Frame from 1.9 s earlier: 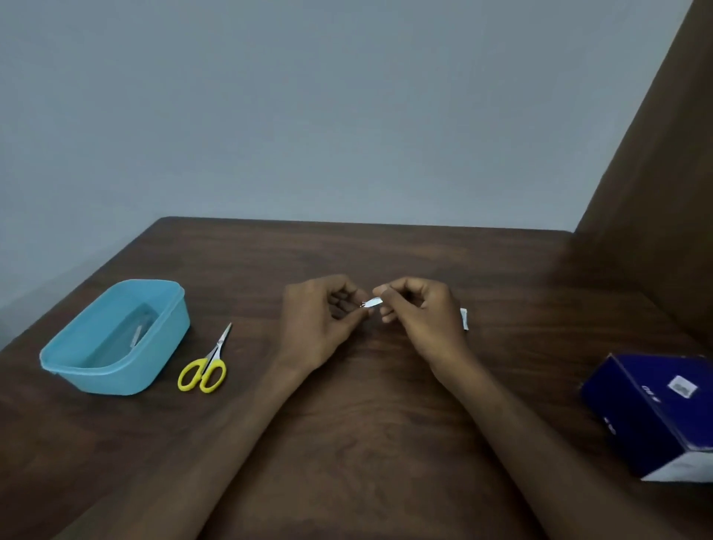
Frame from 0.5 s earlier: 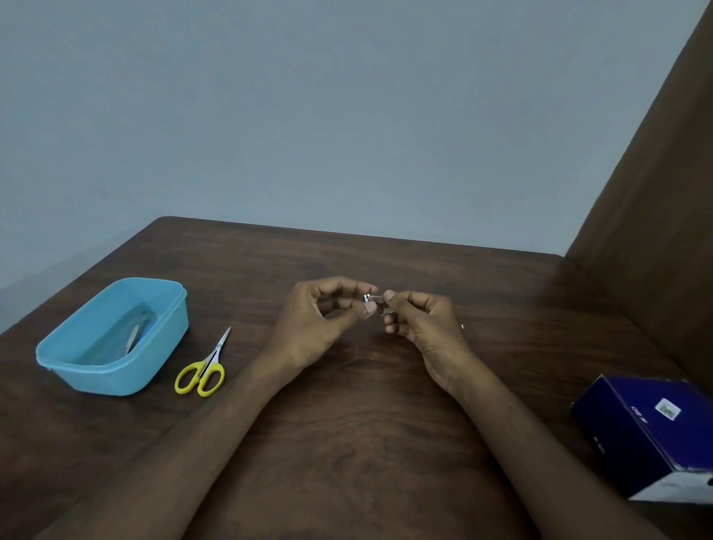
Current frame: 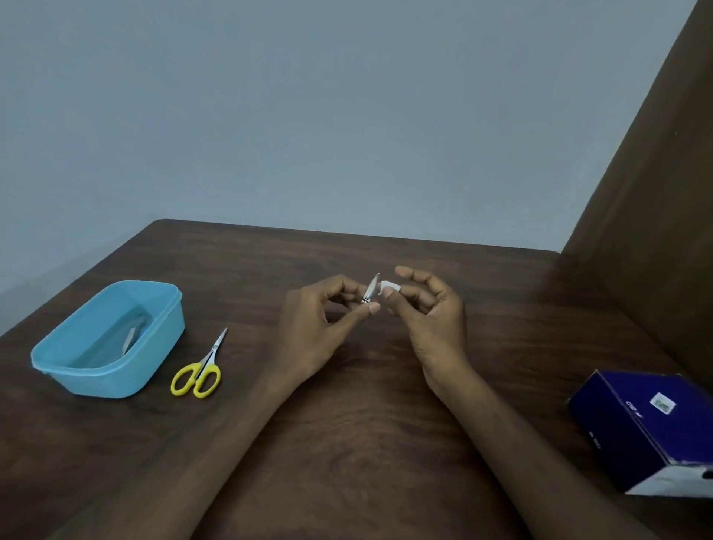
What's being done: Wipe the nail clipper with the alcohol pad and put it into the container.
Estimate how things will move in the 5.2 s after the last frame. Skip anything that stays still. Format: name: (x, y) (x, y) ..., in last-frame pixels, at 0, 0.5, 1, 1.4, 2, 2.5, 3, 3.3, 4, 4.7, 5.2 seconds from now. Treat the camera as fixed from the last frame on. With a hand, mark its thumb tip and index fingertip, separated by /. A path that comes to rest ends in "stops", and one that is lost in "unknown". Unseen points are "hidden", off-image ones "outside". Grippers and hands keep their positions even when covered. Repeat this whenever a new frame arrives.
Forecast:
silver nail clipper: (370, 289) (369, 295) (370, 290) (372, 293) (374, 299) (373, 295) (377, 299) (377, 304) (380, 301) (362, 295) (362, 299)
white alcohol pad: (390, 286) (379, 298) (390, 288) (376, 293) (378, 298) (406, 279) (379, 298) (390, 291) (398, 279) (371, 295) (368, 301)
left hand: (372, 305)/(370, 296) (371, 311)/(362, 297) (367, 306)/(363, 288) (370, 303)/(366, 286) (370, 308)/(367, 288) (376, 308)/(361, 300) (374, 313)/(365, 298) (374, 313)/(370, 299) (374, 309)/(370, 296) (360, 297)/(359, 292) (360, 299)/(356, 293)
right hand: (385, 289)/(396, 274) (378, 297)/(376, 292) (392, 289)/(396, 282) (382, 302)/(386, 281) (382, 305)/(391, 284) (412, 285)/(417, 277) (382, 300)/(391, 305) (391, 293)/(400, 301) (397, 279)/(409, 290) (376, 295)/(375, 292) (376, 306)/(371, 297)

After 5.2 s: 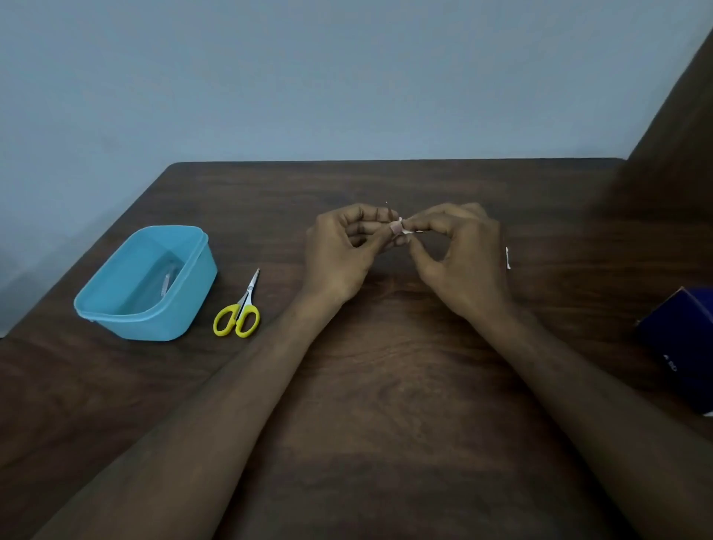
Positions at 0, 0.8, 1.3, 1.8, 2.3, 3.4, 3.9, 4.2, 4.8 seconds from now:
silver nail clipper: (398, 228) (397, 226) (401, 227) (400, 226) (402, 228) (420, 223) (406, 211) (407, 207) (410, 215)
white alcohol pad: (405, 229) (404, 226) (417, 229) (411, 229) (410, 232) (447, 204) (411, 200) (420, 196) (419, 206)
left hand: (396, 228)/(390, 223) (393, 227)/(390, 223) (391, 226)/(387, 220) (393, 226)/(388, 220) (397, 227)/(392, 223) (400, 232)/(409, 232) (392, 215)/(401, 218) (390, 212)/(400, 212) (395, 220)/(404, 219)
right hand: (415, 235)/(408, 225) (407, 244)/(406, 229) (425, 244)/(421, 225) (413, 246)/(424, 191) (407, 246)/(417, 191) (456, 203)/(471, 191) (431, 236)/(432, 172) (433, 232)/(441, 170) (433, 226)/(436, 182)

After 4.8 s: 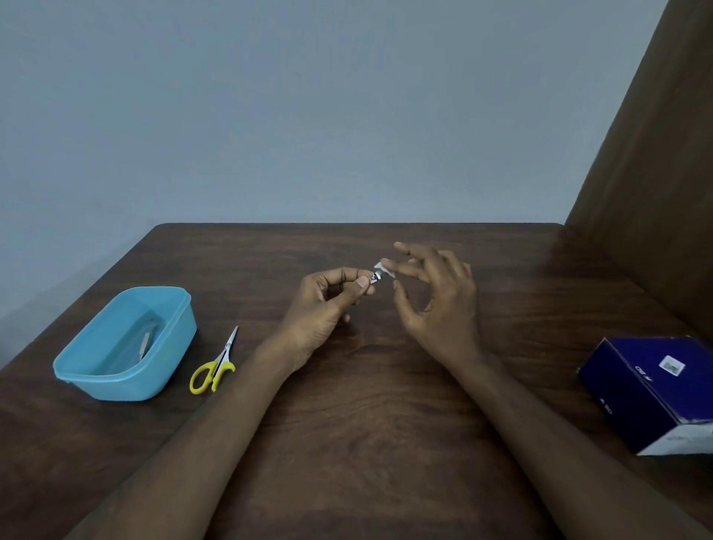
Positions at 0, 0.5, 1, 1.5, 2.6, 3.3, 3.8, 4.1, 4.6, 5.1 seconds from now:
silver nail clipper: (377, 276) (380, 283) (376, 280) (380, 290) (370, 287) (381, 294) (384, 301) (377, 295) (366, 300) (363, 289)
white alcohol pad: (384, 268) (391, 283) (391, 285) (387, 301) (379, 294) (380, 286) (382, 290) (372, 295) (366, 303) (377, 292)
left hand: (364, 280)/(372, 279) (363, 282)/(370, 284) (361, 280)/(369, 282) (369, 288)/(367, 288) (357, 272)/(357, 273) (370, 283)/(368, 282) (370, 286)/(368, 284) (363, 284)/(362, 286) (356, 278)/(358, 299) (346, 270)/(351, 293)
right hand: (397, 285)/(397, 248) (400, 293)/(399, 251) (387, 289)/(393, 257) (391, 286)/(395, 271) (384, 295)/(383, 293) (385, 286)/(384, 286) (388, 288)/(389, 292) (381, 296)/(378, 294) (379, 307)/(373, 304) (387, 291)/(383, 291)

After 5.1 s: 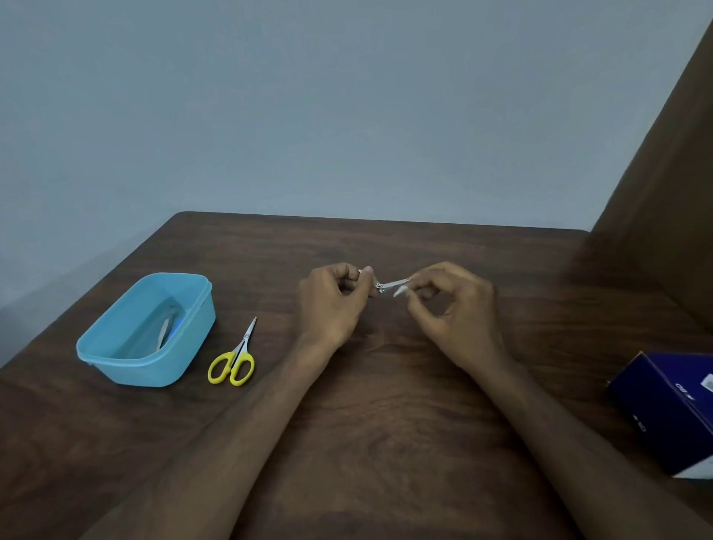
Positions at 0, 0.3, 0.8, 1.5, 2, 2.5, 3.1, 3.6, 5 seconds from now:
silver nail clipper: (385, 286) (396, 286) (387, 285) (392, 281) (394, 289) (401, 283) (404, 290) (390, 291) (157, 295)
white alcohol pad: (401, 291) (408, 278) (403, 288) (427, 268) (408, 285) (416, 284) (418, 291) (412, 292) (361, 327)
left hand: (369, 266)/(373, 290) (383, 267)/(382, 286) (372, 265)/(371, 283) (372, 267)/(375, 288) (383, 271)/(369, 285) (408, 283)/(399, 276) (409, 301)/(406, 274) (397, 293)/(391, 285) (154, 296)/(121, 304)
right hand: (411, 290)/(407, 290) (415, 278)/(413, 275) (400, 292)/(405, 285) (433, 267)/(434, 267) (412, 288)/(412, 281) (412, 287)/(416, 285) (415, 294)/(415, 291) (411, 294)/(411, 291) (365, 328)/(373, 335)

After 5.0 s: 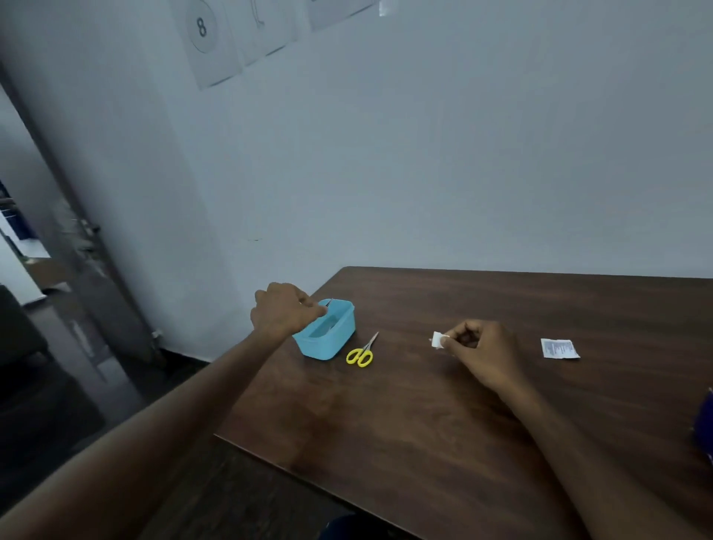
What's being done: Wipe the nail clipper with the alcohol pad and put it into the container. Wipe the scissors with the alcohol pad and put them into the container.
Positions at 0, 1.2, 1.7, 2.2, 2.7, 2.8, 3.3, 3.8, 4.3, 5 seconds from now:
silver nail clipper: (325, 306) hidden hidden hidden hidden hidden (317, 338) stops
white alcohol pad: (439, 340) (441, 342) (442, 343) (462, 327) (497, 310) (497, 312) (491, 314) (488, 314) (495, 300) (486, 307)
yellow-handled scissors: (363, 352) (363, 352) (378, 347) (408, 359) (478, 329) (480, 323) (482, 325) (479, 321) (477, 323) (480, 329)
left hand: (324, 307)/(310, 310) (370, 335)/(359, 338) (381, 356)/(368, 340) (414, 358)/(409, 350) (476, 319)/(480, 325) (477, 322)/(481, 320) (476, 324)/(478, 322) (478, 322)/(476, 320) (475, 312)/(475, 325) (478, 317)/(475, 330)
right hand: (442, 342)/(447, 346) (446, 345)/(449, 348) (446, 346)/(449, 349) (465, 329)/(471, 334) (501, 311)/(504, 318) (502, 313)/(504, 320) (495, 314)/(497, 321) (491, 314)/(494, 320) (499, 301)/(501, 305) (487, 311)/(493, 310)

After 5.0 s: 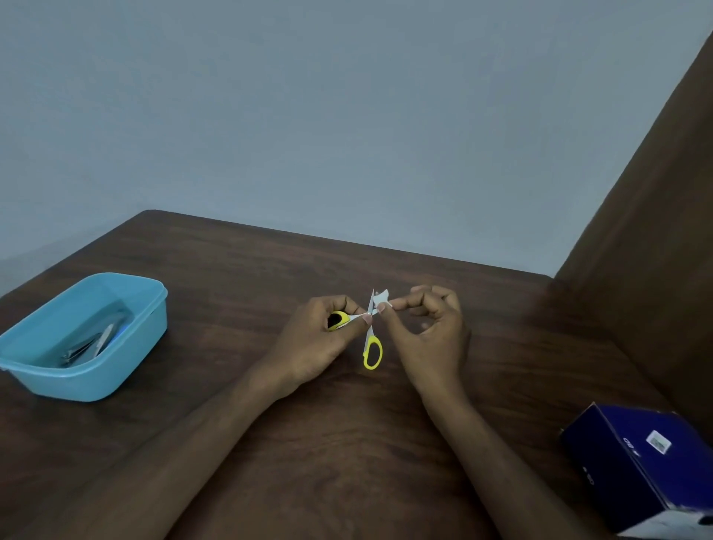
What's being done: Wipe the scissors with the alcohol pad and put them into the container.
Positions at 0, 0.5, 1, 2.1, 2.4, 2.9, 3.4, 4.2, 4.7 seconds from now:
white alcohol pad: (381, 301) (384, 294) (392, 290) (364, 331) (366, 310) (345, 320) (373, 314) (377, 320) hidden
yellow-handled scissors: (365, 326) (372, 336) (372, 335) (361, 317) (362, 325) (360, 325) (359, 313) (368, 308) (379, 321)
left hand: (369, 314)/(364, 329) (378, 329)/(373, 339) (379, 324)/(375, 337) (350, 306)/(360, 331) (345, 281)/(357, 330) (343, 276)/(365, 332) (350, 302)/(363, 308) (361, 317)/(366, 311) (380, 341)/(381, 323)
right hand: (380, 305)/(391, 306) (389, 298)/(397, 300) (395, 298)/(404, 300) (371, 335)/(368, 330) (372, 310)/(376, 311) (356, 317)/(354, 311) (384, 313)/(391, 298) (379, 299)/(369, 314) (393, 302)/(383, 319)

